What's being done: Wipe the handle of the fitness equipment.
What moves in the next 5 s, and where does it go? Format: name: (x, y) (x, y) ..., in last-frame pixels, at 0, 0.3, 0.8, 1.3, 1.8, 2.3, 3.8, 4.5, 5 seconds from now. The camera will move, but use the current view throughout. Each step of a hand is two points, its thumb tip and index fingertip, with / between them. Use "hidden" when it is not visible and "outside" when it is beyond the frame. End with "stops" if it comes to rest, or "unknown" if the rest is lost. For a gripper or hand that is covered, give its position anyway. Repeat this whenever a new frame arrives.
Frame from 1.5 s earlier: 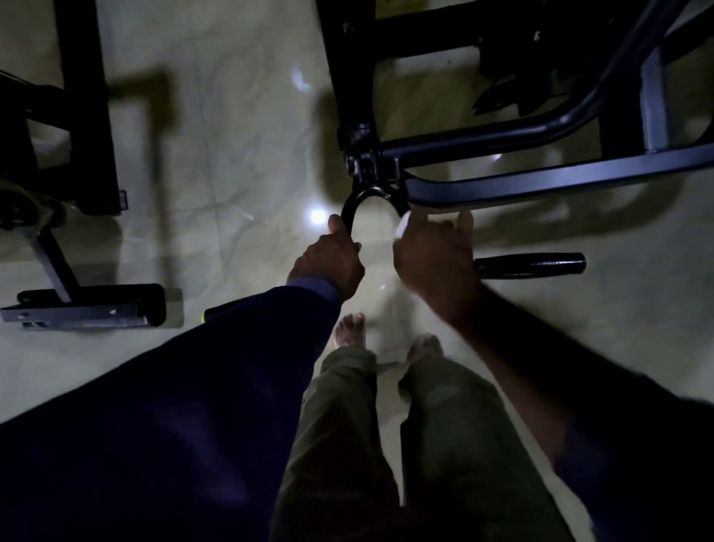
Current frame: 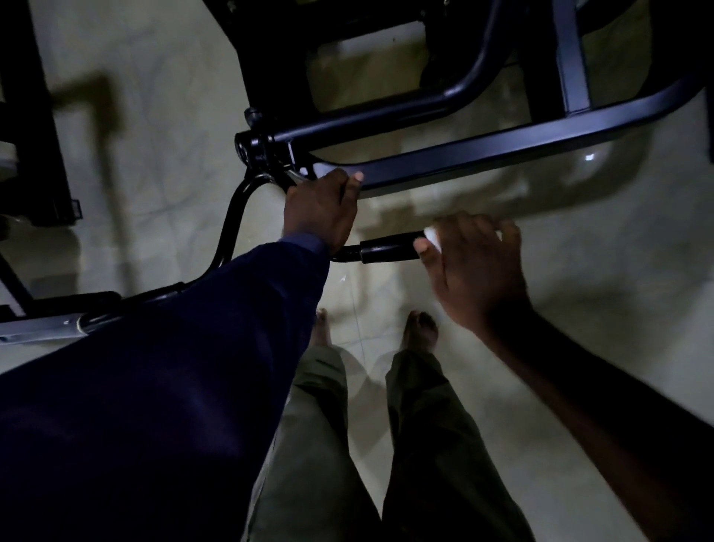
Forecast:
crumpled white wipe: (433, 237) (456, 229) (440, 236) (378, 254) (469, 235) hidden (448, 228) hidden hidden
left hand: (360, 172)/(344, 200) (362, 175)/(345, 198) (364, 176)/(344, 200) (356, 170)/(346, 195) (359, 175)/(351, 194) (362, 174)/(351, 195) (369, 171)/(352, 210) (371, 177)/(349, 211) (372, 181)/(348, 211)
right hand: (425, 236)/(442, 236) (466, 222)/(454, 221) (461, 242)/(432, 217) (461, 256)/(396, 231) (422, 231)/(425, 229) (472, 212)/(447, 222) (466, 218)/(446, 213) (450, 223)/(452, 235) (426, 239)/(426, 251)

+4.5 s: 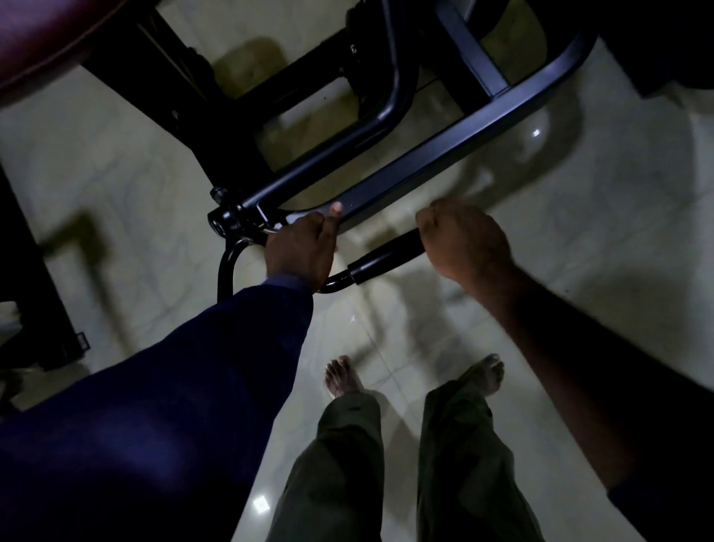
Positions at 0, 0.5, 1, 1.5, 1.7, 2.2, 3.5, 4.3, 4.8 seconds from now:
crumpled white wipe: hidden hidden hidden (551, 188) outside hidden hidden hidden hidden
left hand: (337, 206)/(330, 246) (339, 210)/(328, 246) (342, 208)/(332, 242) (448, 204)/(433, 202) outside unknown
right hand: (422, 219)/(430, 231) (407, 242)/(411, 252) (419, 219)/(423, 227) (649, 147)/(565, 153) outside unknown

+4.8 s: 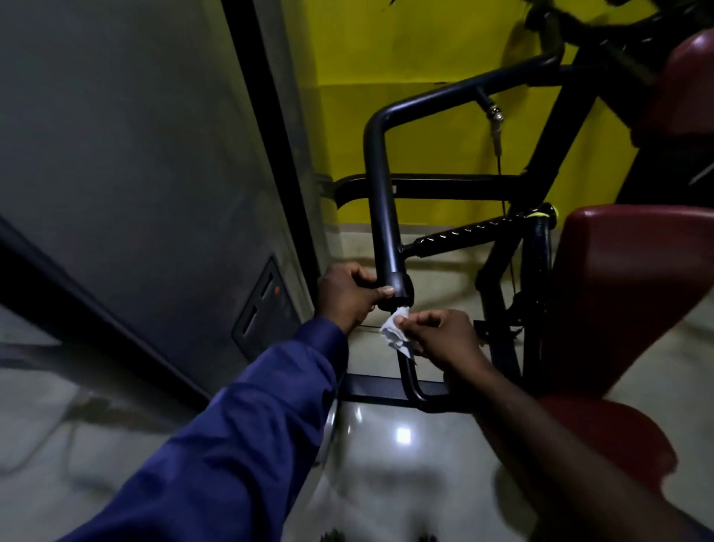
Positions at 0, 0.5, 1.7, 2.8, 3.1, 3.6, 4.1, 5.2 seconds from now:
crumpled white wipe: (396, 332) (399, 323) (415, 395) hidden hidden (517, 245) (512, 261) (528, 316)
left hand: (389, 297)/(371, 289) (392, 297)/(368, 283) (388, 293)/(376, 290) (425, 289)/(381, 298) stops
right hand: (395, 321)/(403, 331) (388, 324)/(402, 338) (420, 405)/(440, 398) (541, 315)/(520, 291) (527, 307)/(506, 276) (534, 229)/(509, 237) (543, 228)/(507, 251) (507, 327)/(512, 286)

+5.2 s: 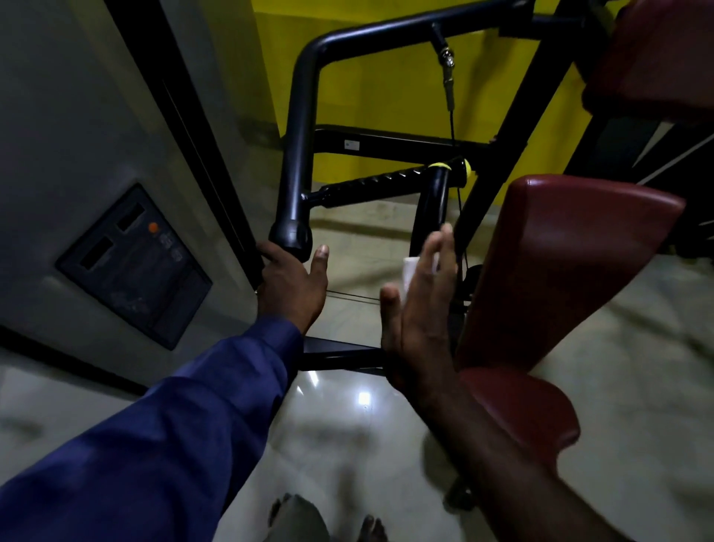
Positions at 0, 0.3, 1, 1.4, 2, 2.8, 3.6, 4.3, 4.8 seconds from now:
crumpled white wipe: (412, 274) hidden hidden hidden hidden (413, 239) (449, 161) (365, 183) (376, 189)
left hand: (321, 243)/(258, 240) (317, 242)/(258, 240) (316, 241)/(269, 247) (374, 236)/(344, 233) (433, 243)/(429, 286) (371, 258)/(370, 293) (334, 171)/(330, 192) (282, 183)/(275, 203) (283, 177)/(280, 207)
right hand: (385, 283)/(403, 241) (397, 266)/(408, 256) (408, 249)/(410, 233) (433, 136)/(414, 168) (422, 157)/(421, 180) (412, 261)/(433, 208) (464, 145)/(436, 140) (367, 171)/(355, 175) unknown

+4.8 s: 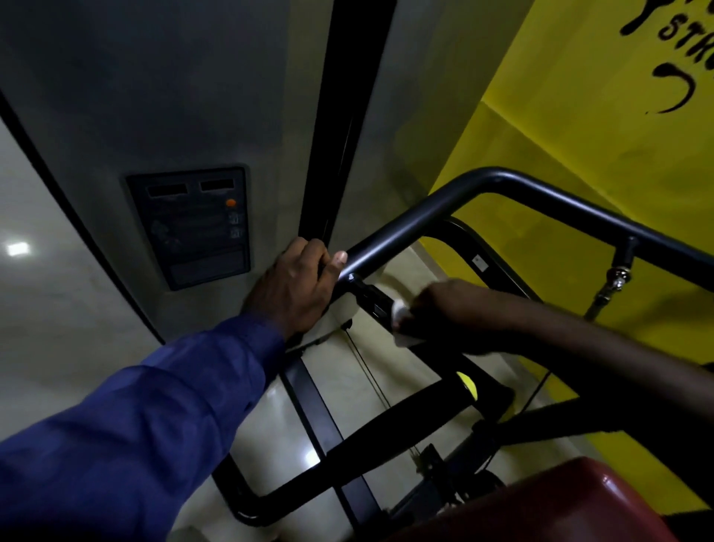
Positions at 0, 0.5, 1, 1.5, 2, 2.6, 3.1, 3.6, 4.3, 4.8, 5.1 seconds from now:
crumpled white wipe: (418, 331) (434, 339) (402, 321) (398, 321) (394, 321) (421, 355) hidden hidden (387, 301) (380, 324) (417, 319)

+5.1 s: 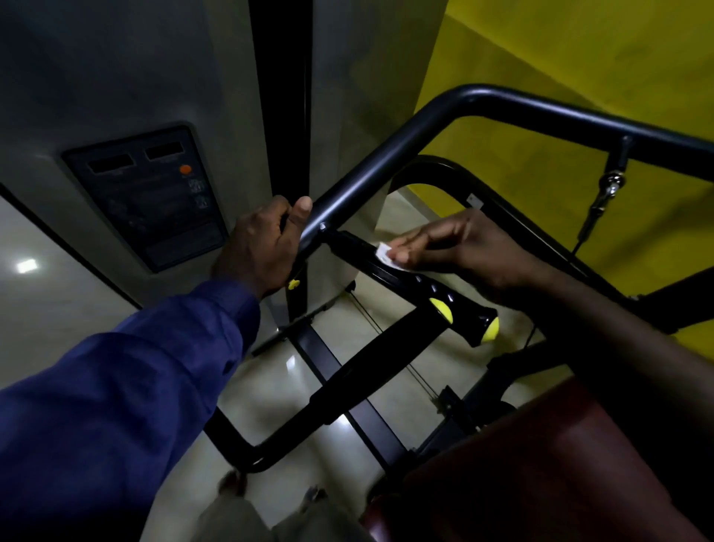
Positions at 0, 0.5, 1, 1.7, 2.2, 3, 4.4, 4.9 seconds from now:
crumpled white wipe: (389, 256) (360, 277) (458, 288) (477, 294) (460, 293) (467, 294) (348, 274) (410, 276)
left hand: (301, 199)/(288, 230) (300, 198)/(291, 228) (349, 256)/(341, 206) (399, 298)/(387, 268) (402, 301)/(377, 271) (406, 300)/(381, 265) (340, 277)/(348, 182) (362, 312)/(399, 238)
right hand: (406, 267)/(398, 263) (378, 277)/(360, 262) (466, 346)/(454, 326) (488, 301)/(475, 310) (464, 302)/(460, 308) (492, 307)/(470, 307) (340, 259)/(347, 272) (430, 303)/(438, 297)

